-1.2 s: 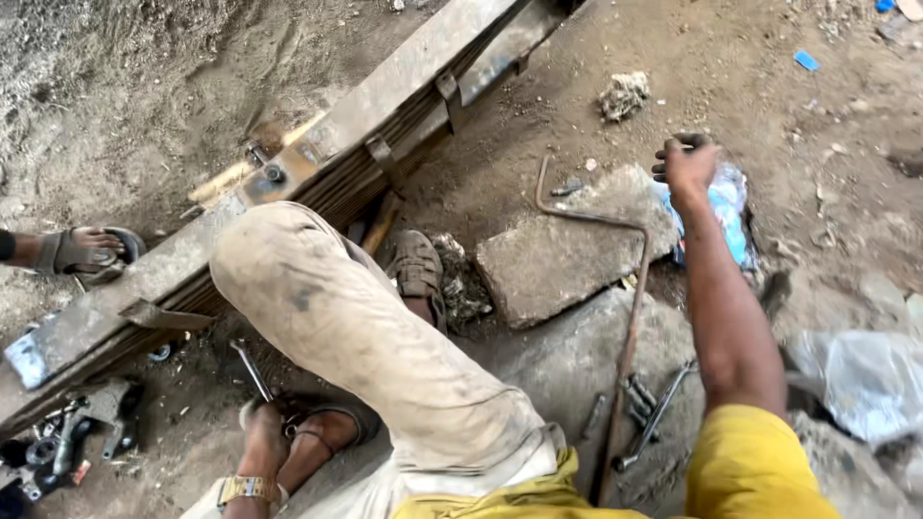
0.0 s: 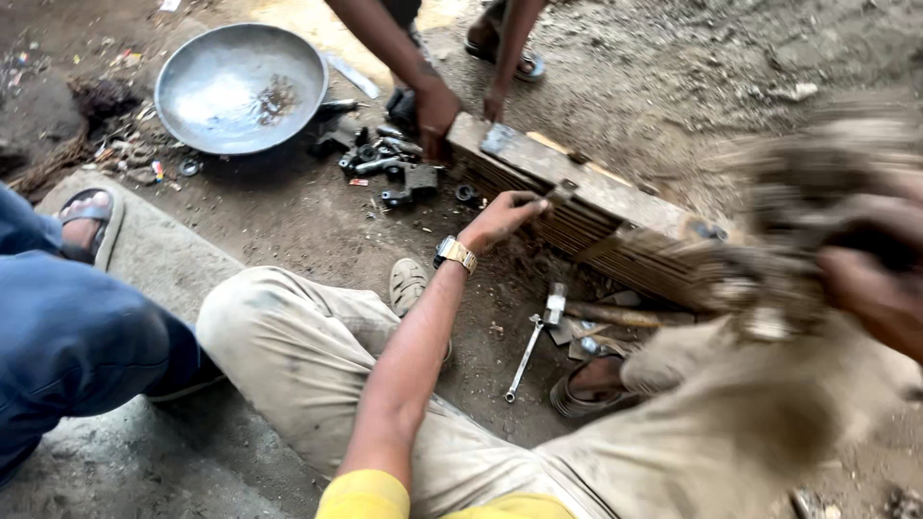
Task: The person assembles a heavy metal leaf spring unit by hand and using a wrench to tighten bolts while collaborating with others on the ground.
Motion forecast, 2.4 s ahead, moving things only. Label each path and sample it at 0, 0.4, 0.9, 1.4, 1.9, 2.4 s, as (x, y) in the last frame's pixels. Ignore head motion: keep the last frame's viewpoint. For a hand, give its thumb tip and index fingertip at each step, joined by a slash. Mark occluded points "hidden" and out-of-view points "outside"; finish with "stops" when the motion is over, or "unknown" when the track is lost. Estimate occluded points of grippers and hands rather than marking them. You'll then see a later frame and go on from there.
dirty clump of cotton rag: (793, 216) (519, 230) (538, 241) (547, 236) (533, 216) (530, 218)
left hand: (540, 208)/(543, 208) (518, 201)/(523, 211) (538, 202)/(542, 200) (536, 202)/(537, 193) (528, 175)/(529, 177) (540, 176)/(539, 178)
right hand: (819, 263)/(833, 225) (542, 200)/(540, 194) (541, 213)/(547, 191) (544, 211)/(544, 207) (547, 199)/(547, 196) (528, 190)/(537, 180)

